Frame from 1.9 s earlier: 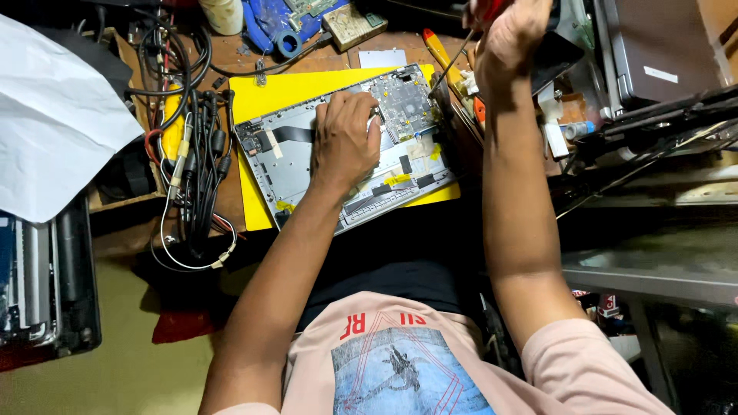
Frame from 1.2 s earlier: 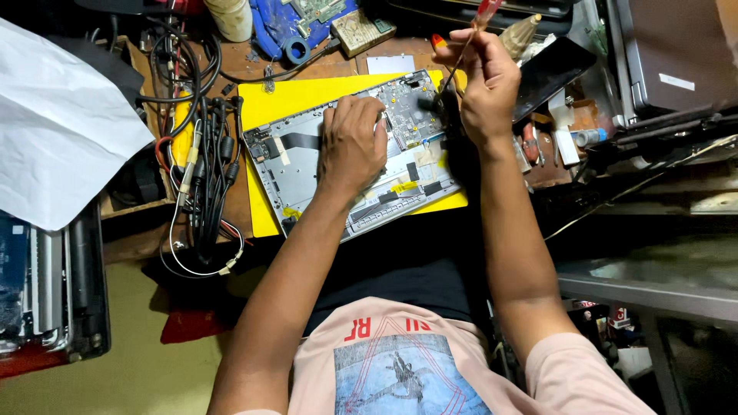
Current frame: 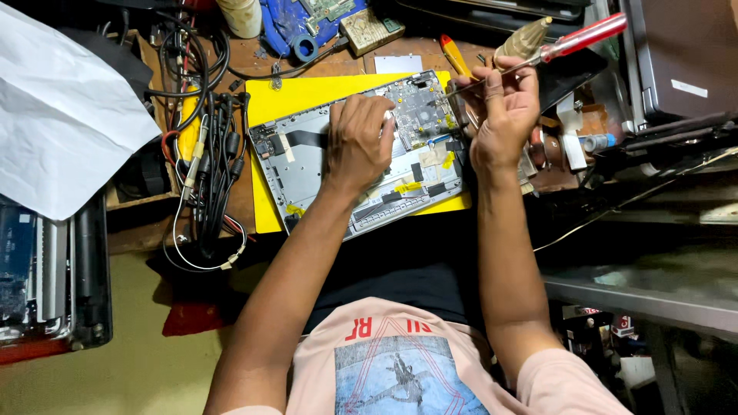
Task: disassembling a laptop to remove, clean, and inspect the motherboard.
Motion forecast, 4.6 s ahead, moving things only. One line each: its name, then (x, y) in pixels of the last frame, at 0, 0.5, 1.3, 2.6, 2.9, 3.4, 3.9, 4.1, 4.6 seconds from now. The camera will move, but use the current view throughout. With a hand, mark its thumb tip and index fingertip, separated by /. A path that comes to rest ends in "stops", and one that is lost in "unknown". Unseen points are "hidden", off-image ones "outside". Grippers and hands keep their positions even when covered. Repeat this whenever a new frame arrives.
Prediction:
red-handled screwdriver: (530, 60) (500, 94) (499, 99) (484, 88) (482, 81) (468, 63) (437, 52) (436, 50) (432, 47)
left hand: (389, 118)/(392, 111) (409, 126)/(405, 122) (408, 124)/(403, 125) (389, 118)/(392, 111) (389, 120)/(394, 112) (386, 123)/(394, 109) (385, 124)/(392, 109) (386, 122)/(391, 110) (379, 122)/(391, 109)
right hand: (494, 71)/(502, 62) (481, 95)/(486, 93) (480, 98)/(485, 96) (447, 91)/(447, 94) (447, 86)/(448, 85) (430, 77)/(434, 59) (411, 56)/(414, 36) (411, 44)/outside (450, 15)/outside

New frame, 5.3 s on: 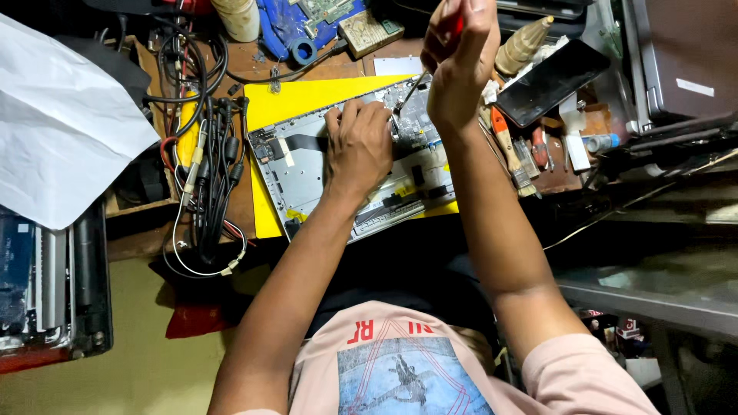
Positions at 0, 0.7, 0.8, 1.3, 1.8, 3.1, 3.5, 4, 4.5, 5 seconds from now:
red-handled screwdriver: (436, 58) (429, 51) (425, 49) (426, 50) (433, 50) (478, 50) (483, 48) (489, 50) (515, 121) (518, 128)
right hand: (466, 4)/(448, 29) (484, 11)/(429, 15) (423, 31)/(412, 35) (423, 58)/(411, 53) (411, 82)/(406, 66) (443, 70)/(440, 65) (448, 66)/(446, 63) (447, 66)/(458, 52) (470, 121)/(478, 122) (473, 124)/(483, 127)

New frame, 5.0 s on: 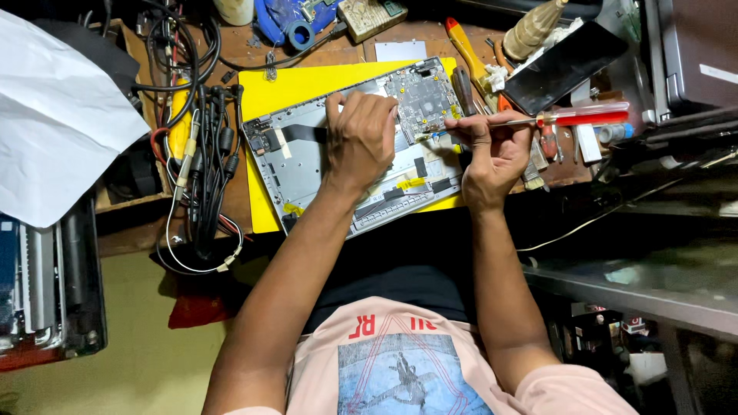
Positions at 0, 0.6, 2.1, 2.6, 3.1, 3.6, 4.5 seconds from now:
red-handled screwdriver: (527, 121) (544, 120) (544, 119) (543, 120) (543, 119) (514, 120) (478, 85)
left hand: (391, 108)/(396, 108) (393, 110)/(397, 108) (377, 109)/(375, 107) (382, 108)/(372, 112) (381, 108)/(370, 117) (367, 96)/(359, 103) (426, 122)/(423, 116)
right hand: (478, 117)/(489, 120) (503, 117)/(513, 119) (506, 117)/(514, 118) (507, 118)/(514, 118) (509, 116)/(515, 117) (469, 115)/(478, 117) (436, 101)/(449, 104)

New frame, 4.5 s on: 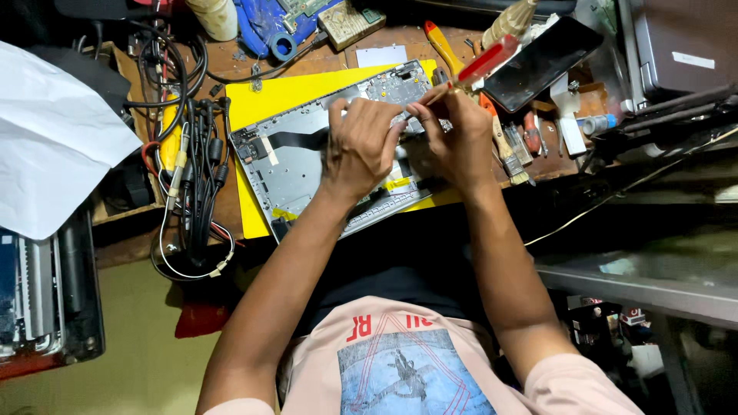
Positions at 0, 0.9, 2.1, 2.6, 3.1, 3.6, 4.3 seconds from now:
red-handled screwdriver: (450, 85) (415, 56) (417, 90) (435, 79) (498, 76) (520, 92) (482, 95)
left hand: (404, 123)/(402, 118) (402, 102)/(404, 103) (402, 119)/(393, 117) (389, 140)/(377, 123) (404, 138)/(394, 127) (407, 121)/(407, 125) (405, 152)/(388, 145)
right hand: (411, 103)/(423, 105) (461, 1)/(408, 33) (401, 103)/(397, 100) (411, 99)/(401, 91) (455, 89)/(447, 90) (474, 102)/(467, 102) (475, 113)/(455, 116)

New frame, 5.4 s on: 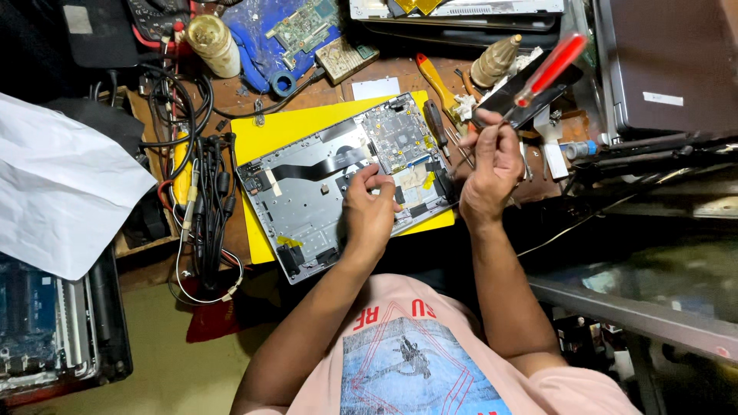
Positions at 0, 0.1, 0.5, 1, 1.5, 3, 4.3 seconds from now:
red-handled screwdriver: (515, 107) (509, 103) (457, 74) (445, 68) (430, 50) hidden (431, 65)
right hand: (494, 129)/(483, 114) (478, 105)/(476, 90) (436, 80)/(433, 75) (421, 80)/(428, 75) (416, 51)/(421, 27) (457, 3)/(434, 19) (414, 72)/(415, 72)

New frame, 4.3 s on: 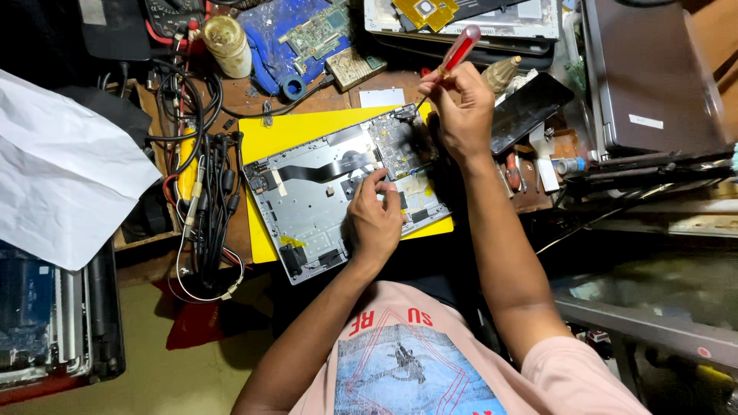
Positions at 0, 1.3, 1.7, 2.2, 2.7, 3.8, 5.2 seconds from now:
red-handled screwdriver: (441, 76) (491, 156) (514, 157) (462, 153) (449, 145) stops
orange-handled paintbrush: (513, 167) (513, 167) (513, 167) (513, 167) (513, 167) (513, 167) (464, 150)
left hand: (388, 186)/(388, 173) (401, 189)/(403, 187) (416, 178)/(411, 161) (400, 120)/(400, 116) (397, 108)/(396, 113) (398, 107)/(397, 107) (395, 105)/(394, 107)
right hand: (425, 82)/(426, 82) (470, 161)/(467, 157) (492, 164)/(483, 151) (473, 179)/(472, 164) (455, 164)/(458, 160) (411, 106)/(410, 108) (510, 165)/(527, 160)

